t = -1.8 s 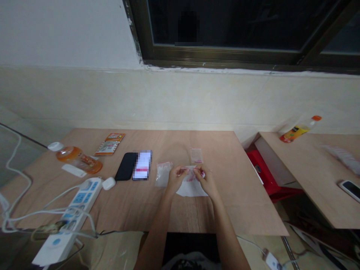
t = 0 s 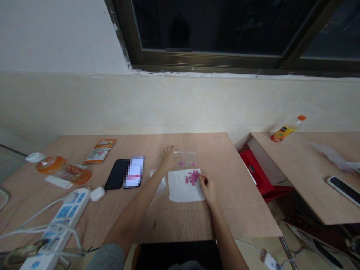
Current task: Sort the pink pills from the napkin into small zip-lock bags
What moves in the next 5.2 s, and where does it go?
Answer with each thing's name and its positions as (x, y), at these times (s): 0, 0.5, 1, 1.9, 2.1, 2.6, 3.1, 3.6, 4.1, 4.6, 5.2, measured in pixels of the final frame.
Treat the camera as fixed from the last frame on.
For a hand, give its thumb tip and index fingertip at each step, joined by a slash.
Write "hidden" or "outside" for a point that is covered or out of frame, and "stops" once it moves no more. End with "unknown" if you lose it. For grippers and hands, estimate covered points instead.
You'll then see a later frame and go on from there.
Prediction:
small clear zip-lock bag: (156, 179) (157, 178) (158, 174) (172, 178) (177, 179) stops
left hand: (179, 157)/(177, 148) (156, 175)/(145, 170) (164, 170)/(150, 165) (177, 183)/(170, 163) (181, 185)/(175, 166) (185, 185)/(175, 170) (188, 184)/(178, 171) (188, 184)/(178, 171) (185, 185)/(175, 170) (183, 187)/(175, 170) (185, 185)/(177, 171)
right hand: (200, 176)/(198, 177) (199, 177)/(198, 179) (199, 177)/(198, 178) (199, 177)/(198, 178) (199, 176)/(198, 176) (201, 175)/(199, 175) (200, 176)/(199, 177) (191, 175)/(190, 177) (191, 180)/(190, 182) (190, 184)/(188, 184) (187, 177)/(187, 179)

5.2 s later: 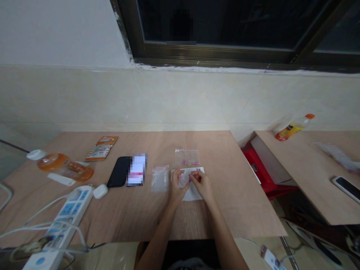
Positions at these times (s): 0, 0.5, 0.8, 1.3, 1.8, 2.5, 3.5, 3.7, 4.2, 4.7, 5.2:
right hand: (190, 175)/(190, 177) (192, 179)/(192, 181) (191, 181)/(191, 182) (192, 184)/(190, 182) (191, 175)/(190, 176) (202, 181)/(202, 182) (197, 178)/(196, 180) (191, 176)/(189, 177) (199, 182)/(198, 182) (197, 184)/(197, 185) (194, 178)/(193, 180)

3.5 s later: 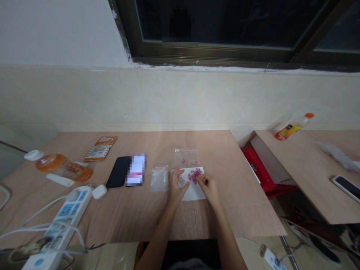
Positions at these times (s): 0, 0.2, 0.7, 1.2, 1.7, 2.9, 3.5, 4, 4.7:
right hand: (197, 177)/(196, 180) (190, 175)/(189, 177) (198, 181)/(198, 182) (197, 183)/(197, 185) (193, 178)/(193, 180) (193, 172)/(192, 173) (191, 173)/(190, 175) unknown

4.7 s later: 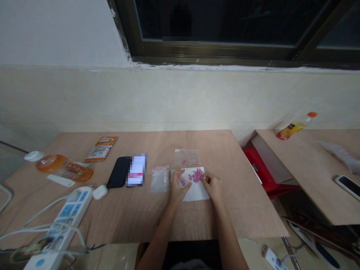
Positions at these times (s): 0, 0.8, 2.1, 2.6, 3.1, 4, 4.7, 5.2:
small clear zip-lock bag: (184, 178) (185, 178) (185, 178) (184, 178) (183, 179) (190, 182) (188, 184) (189, 185)
left hand: (191, 182)/(181, 169) (192, 182)/(181, 169) (191, 182)/(180, 169) (191, 182)/(181, 169) (189, 182)/(181, 169) (185, 179)/(179, 169) (184, 181)/(180, 174) (184, 182)/(180, 174)
right hand: (202, 176)/(202, 177) (201, 174)/(200, 177) (201, 179)/(201, 180) (199, 177)/(199, 179) (186, 181)/(186, 181) (198, 179)/(196, 177) (196, 181)/(194, 173) (196, 181)/(195, 174)

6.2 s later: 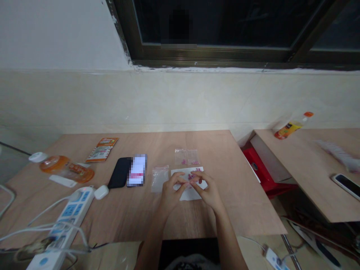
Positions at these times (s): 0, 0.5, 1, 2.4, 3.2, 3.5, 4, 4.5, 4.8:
small clear zip-lock bag: (188, 184) (187, 173) (181, 156) stops
small clear zip-lock bag: hidden hidden hidden (161, 174) (183, 180) (184, 181) stops
left hand: (186, 182)/(185, 176) (179, 169)/(178, 162) (177, 149)/(179, 146) (166, 172)/(152, 167) (188, 184)/(179, 170) (189, 184)/(181, 171) stops
right hand: (192, 181)/(191, 174) (199, 176)/(201, 166) (205, 177)/(203, 175) (204, 177)/(203, 179) (203, 173)/(201, 171) (202, 172)/(201, 171) (202, 172)/(201, 172) (199, 174)/(198, 175) (195, 177)/(193, 178)

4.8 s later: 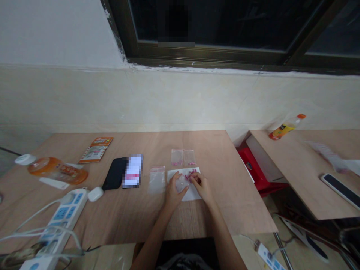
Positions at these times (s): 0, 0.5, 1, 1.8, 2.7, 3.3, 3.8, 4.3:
left hand: (186, 186)/(179, 172) (186, 187)/(179, 172) (186, 187)/(179, 172) (186, 187)/(179, 172) (186, 188)/(179, 172) (186, 188)/(179, 172) (183, 183)/(178, 173) (172, 178)/(174, 173)

